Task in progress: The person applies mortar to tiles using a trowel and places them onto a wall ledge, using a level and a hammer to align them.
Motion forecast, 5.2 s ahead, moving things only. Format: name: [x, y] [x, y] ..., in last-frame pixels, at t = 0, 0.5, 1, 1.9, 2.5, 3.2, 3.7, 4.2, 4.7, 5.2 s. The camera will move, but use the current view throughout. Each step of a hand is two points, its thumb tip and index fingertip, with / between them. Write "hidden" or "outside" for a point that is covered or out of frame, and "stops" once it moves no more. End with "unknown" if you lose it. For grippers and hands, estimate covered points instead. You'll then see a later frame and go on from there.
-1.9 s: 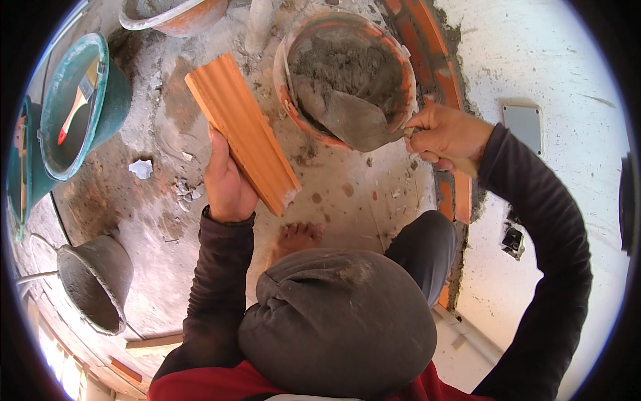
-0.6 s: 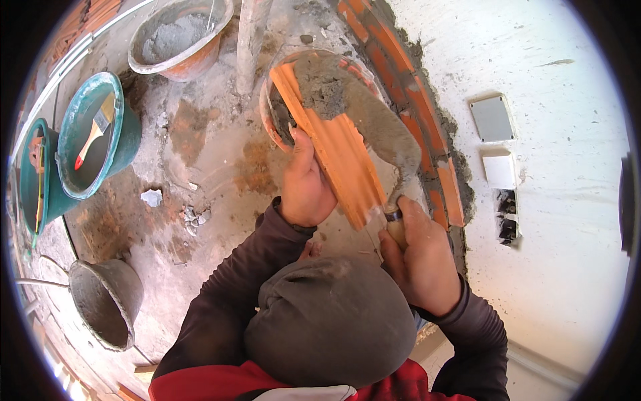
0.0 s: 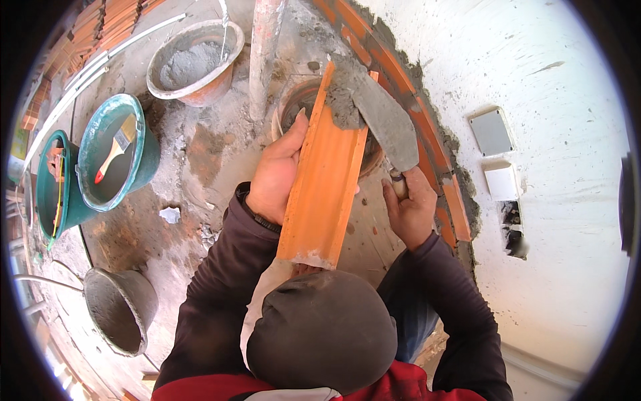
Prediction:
orange ribbed clay tile: [327, 165] [294, 151] [242, 183] [241, 185] [250, 172] [328, 135] [308, 137] [309, 152] [233, 164] [232, 180]
wooden-handled steel trowel: [391, 130] [403, 156] [381, 126] [359, 157] [373, 151] [407, 153] [397, 186] [381, 184] [394, 132] [369, 103]
left hand: [294, 116]/[345, 121] [262, 113]/[299, 100] [207, 167]/[234, 151] [207, 174]/[236, 157] [216, 158]/[243, 141] [285, 106]/[316, 91] [264, 119]/[294, 96] [268, 113]/[302, 98] [188, 146]/[210, 123] [192, 173]/[211, 152]
right hand: [388, 183]/[398, 176] [410, 199]/[416, 190] [407, 141]/[414, 133] [380, 165]/[395, 162] [412, 181]/[417, 190] [399, 223]/[410, 208] [402, 262]/[409, 232] [393, 244]/[397, 232] [421, 180]/[427, 170] [394, 110]/[399, 112]

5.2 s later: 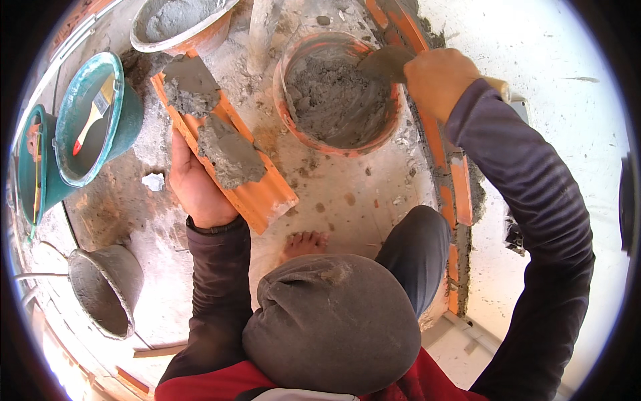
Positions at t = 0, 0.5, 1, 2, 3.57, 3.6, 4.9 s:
orange ribbed clay tile: [224, 143] [237, 139] [241, 130] [284, 99] [233, 171] [231, 170] [316, 92]
wooden-handled steel trowel: [393, 66] [397, 98] [394, 105] [428, 172] [351, 153] [357, 148] [407, 115]
left hand: [176, 135]/[201, 110] [188, 129]/[215, 104] [194, 118]/[226, 93] [227, 87]/[262, 62] [193, 146]/[221, 117] [189, 148]/[218, 117] [282, 47]/[327, 31]
right hand: [421, 79]/[426, 82] [418, 102]/[434, 107] [421, 121]/[433, 138] [438, 252]/[446, 230] [415, 176]/[428, 183] [420, 175]/[433, 181] [458, 141]/[452, 135]

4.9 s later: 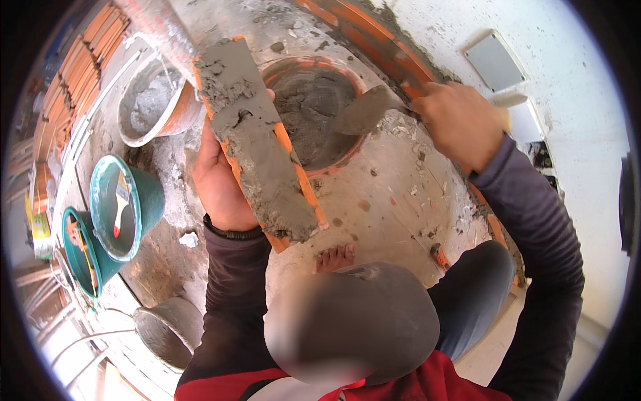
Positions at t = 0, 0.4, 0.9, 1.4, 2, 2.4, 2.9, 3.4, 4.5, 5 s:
orange ribbed clay tile: [256, 142] [312, 111] [572, 156] [578, 232] [481, 234] [486, 228] [491, 224] [490, 223] [497, 220] [497, 217]
wooden-handled steel trowel: [373, 110] [369, 123] hidden hidden [424, 128] stops
left hand: [210, 123]/[240, 86] [257, 73]/[305, 38] [559, 75]/[571, 74] [578, 178]/[589, 203] [473, 205]/[475, 207] [469, 199]/[477, 204] [478, 193]/[484, 200] [477, 190]/[485, 200] [493, 198]/[488, 206] [499, 206]/[488, 204]
right hand: [432, 114]/[426, 110] [403, 141]/[403, 132] [548, 251]/[576, 201] [564, 278]/[578, 257] [485, 266]/[501, 248] [497, 257]/[512, 241] [502, 253]/[516, 240] [502, 251]/[514, 239] [510, 247]/[516, 239] [509, 248]/[510, 241]

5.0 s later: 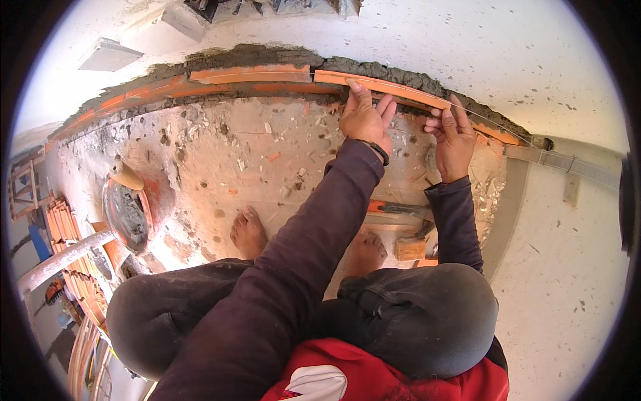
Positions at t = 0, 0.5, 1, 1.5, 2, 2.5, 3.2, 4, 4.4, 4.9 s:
orange-handled claw hammer: [393, 209] [393, 209] [393, 209] [393, 209] [391, 206] [437, 206] [465, 171] [457, 171] [461, 163] [448, 152]
left hand: [354, 79]/[359, 82] [363, 79]/[367, 86] [365, 76]/[369, 89] [370, 76]/[371, 88] [371, 74]/[378, 88] [368, 75]/[377, 89] [366, 74]/[378, 85] [365, 78]/[376, 87] [374, 70]/[379, 86] [375, 69]/[374, 84]
right hand: [447, 111]/[449, 96] [449, 108]/[447, 104] [451, 107]/[449, 105] [450, 111]/[446, 108] [400, 219]/[398, 197] [449, 232]/[453, 214] [475, 198]/[482, 180] [468, 199]/[476, 183] [473, 194]/[479, 179] [454, 187]/[448, 169]

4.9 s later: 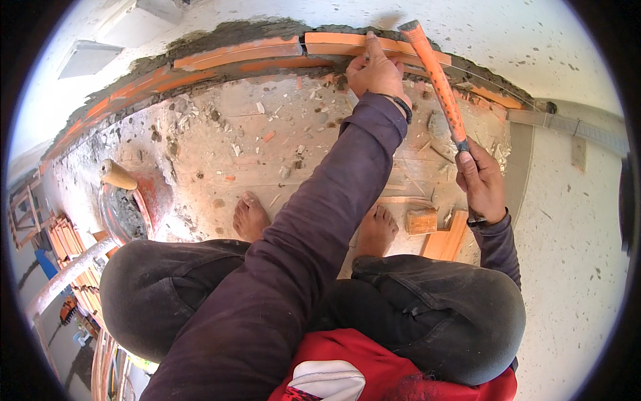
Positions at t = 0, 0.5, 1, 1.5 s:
orange-handled claw hammer: [453, 115] [441, 116] [450, 122] [460, 150]
left hand: [367, 36]/[368, 53] [367, 35]/[369, 52] [364, 37]/[371, 52] [326, 46]/[326, 55]
right hand: [462, 152]/[454, 135] [453, 147]/[440, 145] [459, 152]/[445, 148] [464, 183]/[455, 173]

